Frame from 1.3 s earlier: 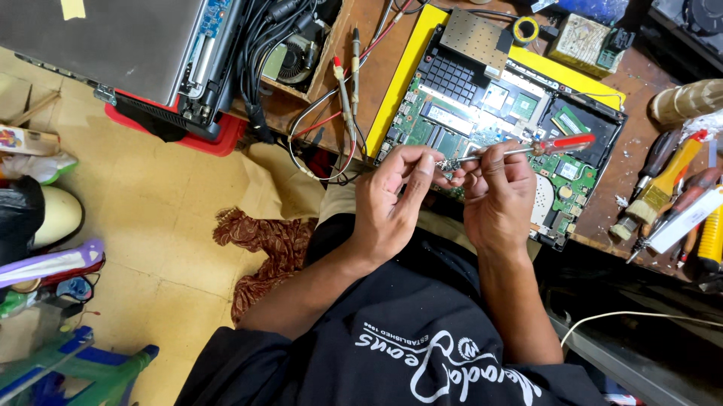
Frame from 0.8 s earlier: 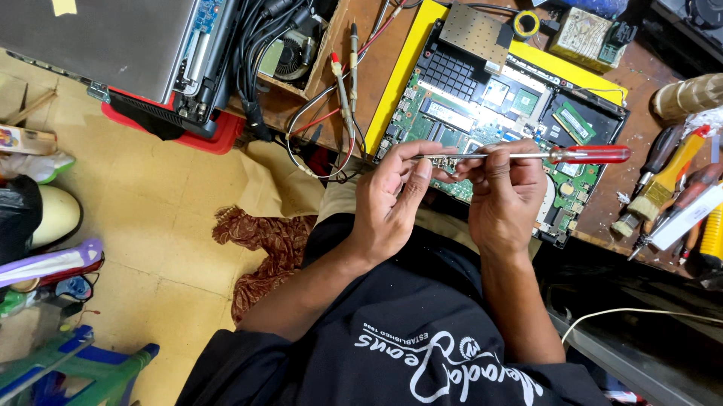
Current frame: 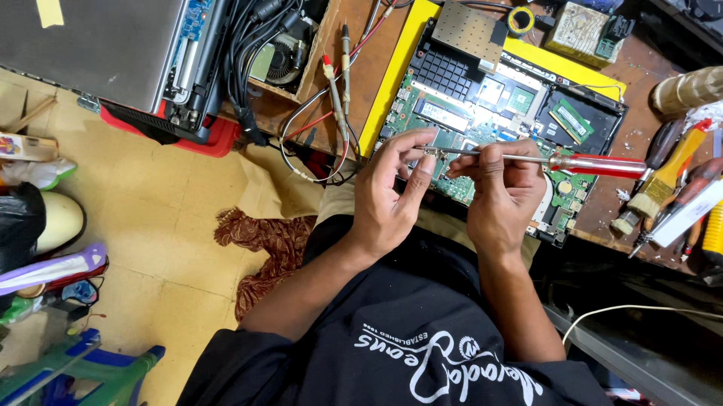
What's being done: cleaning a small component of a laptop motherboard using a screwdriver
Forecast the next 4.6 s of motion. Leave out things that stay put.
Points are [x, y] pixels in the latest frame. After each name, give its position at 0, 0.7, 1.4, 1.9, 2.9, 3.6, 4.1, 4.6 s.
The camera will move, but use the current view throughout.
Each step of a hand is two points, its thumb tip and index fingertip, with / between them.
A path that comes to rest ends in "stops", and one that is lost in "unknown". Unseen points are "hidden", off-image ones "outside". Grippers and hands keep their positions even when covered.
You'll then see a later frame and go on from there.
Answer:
red-handled screwdriver: [537, 159] [539, 155] [536, 153] [532, 153] [528, 149] outside [701, 206] [651, 161]
small metal laptop component: [436, 156] [438, 163] [442, 169] [440, 170] [450, 164] hidden hidden hidden
left hand: [430, 159]/[433, 136] [422, 155]/[439, 139] [425, 160]/[435, 148] [426, 156]/[432, 142] [411, 161]/[435, 142] [463, 138]/[470, 137] [540, 210]/[542, 185] [551, 237]/[593, 189]
right hand: [493, 148]/[484, 151] [486, 144]/[479, 159] [486, 144]/[478, 163] [486, 143]/[476, 162] [504, 143]/[489, 157] outside [648, 213]/[639, 212] [599, 181]/[605, 184]

